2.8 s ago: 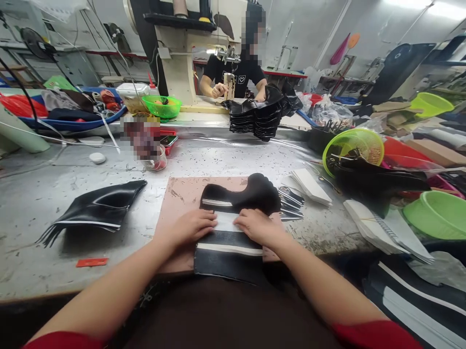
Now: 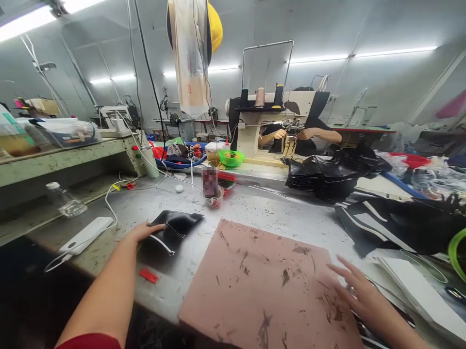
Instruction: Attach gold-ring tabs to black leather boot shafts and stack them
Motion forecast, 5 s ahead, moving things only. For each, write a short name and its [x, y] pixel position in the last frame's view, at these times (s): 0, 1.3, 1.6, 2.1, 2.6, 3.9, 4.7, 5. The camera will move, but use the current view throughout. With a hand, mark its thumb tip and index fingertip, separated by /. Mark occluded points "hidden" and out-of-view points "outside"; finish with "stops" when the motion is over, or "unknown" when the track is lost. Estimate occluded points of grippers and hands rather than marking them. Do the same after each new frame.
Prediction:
black leather boot shaft: [171, 231] [306, 301] [299, 297] [296, 298] [295, 297] [301, 278] [322, 295] [322, 295]
black tab with gold ring: hidden hidden hidden hidden hidden [383, 284] [337, 344] [330, 340]
right hand: [333, 281]/[324, 267] [270, 342]/[261, 304] [263, 340]/[251, 310] [255, 313]/[251, 316] [259, 310]/[255, 318] [392, 294]/[384, 288] [342, 338]/[343, 329] [337, 340]/[336, 344]

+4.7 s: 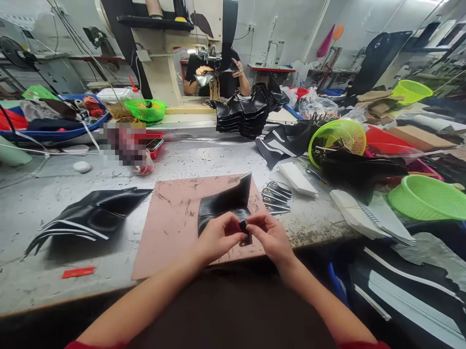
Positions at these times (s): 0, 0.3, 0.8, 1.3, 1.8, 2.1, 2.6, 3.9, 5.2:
black leather boot shaft: [224, 207] [224, 207] [224, 207] [224, 207] [224, 207] [238, 201] [239, 203] [234, 201] [208, 214]
black tab with gold ring: [245, 232] [242, 232] [243, 238] [242, 249] [249, 227] [237, 223] [239, 226] [233, 224] [227, 229]
left hand: [246, 233]/[240, 232] [242, 233]/[240, 238] [244, 234]/[241, 239] [242, 232]/[242, 235] [244, 223]/[247, 224] [239, 221]/[240, 222] [241, 221]/[242, 224] [233, 224]/[226, 222] [207, 254]/[211, 243]
right hand: [247, 226]/[247, 221] [245, 230]/[245, 232] [245, 232]/[243, 237] [274, 270]/[267, 264] [268, 222]/[268, 218] [290, 219]/[289, 220] [277, 227]/[274, 226] [305, 193]/[295, 185] [256, 240]/[246, 241]

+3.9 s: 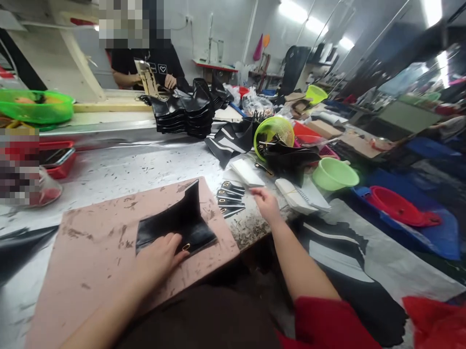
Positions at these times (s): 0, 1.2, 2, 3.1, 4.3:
black leather boot shaft: [176, 226] [120, 272] [111, 265] [130, 244] [159, 230]
black tab with gold ring: [185, 248] [174, 261] hidden [183, 255] [189, 249]
curved black leather boot panel: hidden [214, 295] [165, 319] [173, 305] [203, 277]
left hand: [185, 248]/[178, 247] [149, 306]/[153, 289] [122, 338]/[138, 319] [139, 315]/[163, 284] [192, 277]/[202, 263]
right hand: [254, 194]/[246, 186] [207, 267]/[200, 268] [159, 292]/[169, 286] [187, 266]/[195, 265] [214, 245]/[217, 248]

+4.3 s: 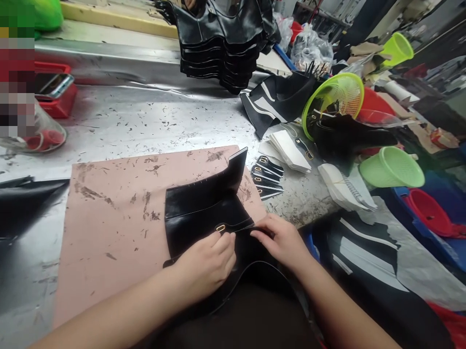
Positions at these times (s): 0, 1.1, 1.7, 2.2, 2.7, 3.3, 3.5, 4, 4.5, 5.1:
black leather boot shaft: [206, 213] [197, 204] [196, 205] [191, 206] [195, 207] hidden [174, 194] [201, 247] [199, 260] [199, 259]
curved black leather boot panel: [240, 264] [225, 266] [223, 268] [205, 254] [204, 261] [213, 199] [208, 97] [199, 181] [197, 184] [200, 173]
white reinforcement strip: hidden hidden hidden hidden hidden hidden hidden [289, 149] [328, 174] [196, 214]
left hand: [227, 263]/[236, 246] [225, 252]/[226, 248] [205, 260]/[228, 251] unknown
right hand: [253, 230]/[254, 233] [251, 227]/[243, 230] [236, 240]/[225, 236] [232, 237]/[229, 230] [234, 246]/[227, 232] [304, 174]/[296, 166] [297, 156]/[296, 152] [298, 157]/[293, 156] [311, 166]/[306, 160] [228, 199]/[225, 194]

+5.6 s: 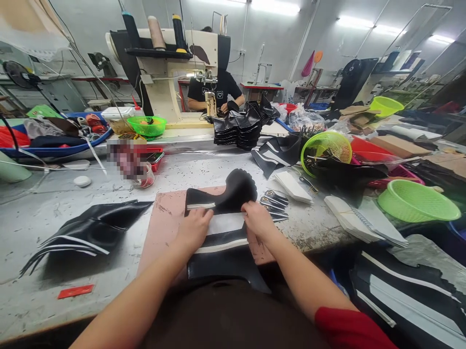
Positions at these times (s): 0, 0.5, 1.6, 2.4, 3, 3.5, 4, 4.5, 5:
black leather boot shaft: [221, 254] [220, 257] [221, 259] [221, 258] [218, 256] [215, 253] [256, 156] [267, 161] [267, 161]
curved black leather boot panel: [224, 197] [222, 200] [225, 200] [225, 201] [224, 199] [217, 199] [281, 132] [280, 146] [280, 146]
white reinforcement strip: [225, 223] [217, 226] [216, 231] [225, 226] [223, 225] [219, 224] [268, 144] [271, 157] [271, 157]
black leather boot shaft: [91, 229] [91, 229] [91, 229] [91, 229] [91, 229] [91, 229] [91, 229] [98, 235] [101, 229]
left hand: [209, 224]/[215, 216] [201, 242]/[208, 231] [199, 247]/[201, 238] [200, 246]/[197, 241] [196, 244]/[195, 241] [177, 226]/[180, 223] [172, 217]/[174, 215] [62, 241]/[51, 250] [67, 211]/[64, 208]
right hand: [242, 215]/[237, 214] [231, 227]/[225, 224] [199, 225]/[199, 223] [248, 229]/[248, 231] [262, 242]/[265, 249] [239, 195]/[240, 198] [293, 127]/[292, 129] [265, 235]/[260, 227] [250, 251]/[241, 247]

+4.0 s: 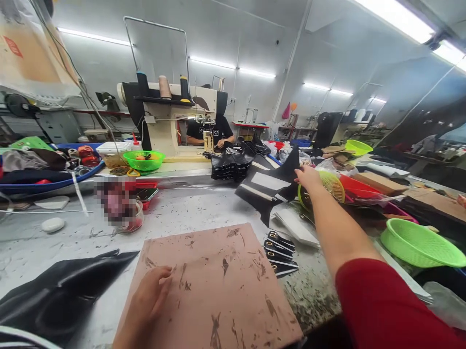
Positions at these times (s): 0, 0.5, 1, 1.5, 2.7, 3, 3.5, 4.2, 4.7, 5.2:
black leather boot shaft: [258, 195] [272, 200] stops
curved black leather boot panel: [280, 172] [281, 183] stops
white reinforcement strip: [269, 182] [273, 194] stops
black leather boot shaft: [58, 291] [62, 311] [69, 303] [232, 287] [237, 290] [231, 289] [231, 289] [229, 276] [235, 273] [250, 287]
black tab with gold ring: hidden hidden hidden hidden hidden hidden hidden [284, 255] [285, 255] [289, 316]
left hand: [167, 282]/[170, 277] outside [24, 289]/[22, 282] [212, 313]/[203, 314] [213, 331]/[210, 335] [208, 327]/[205, 328] [198, 330]/[197, 325] [236, 330]/[237, 294] [250, 307]/[247, 290] [276, 305]/[273, 303]
right hand: [294, 170]/[293, 171] [284, 302]/[275, 289] [271, 337]/[259, 330] outside [211, 338]/[205, 348] [233, 318]/[236, 324] outside [298, 261]/[292, 256] [296, 257]/[292, 256] [283, 299]/[279, 295]

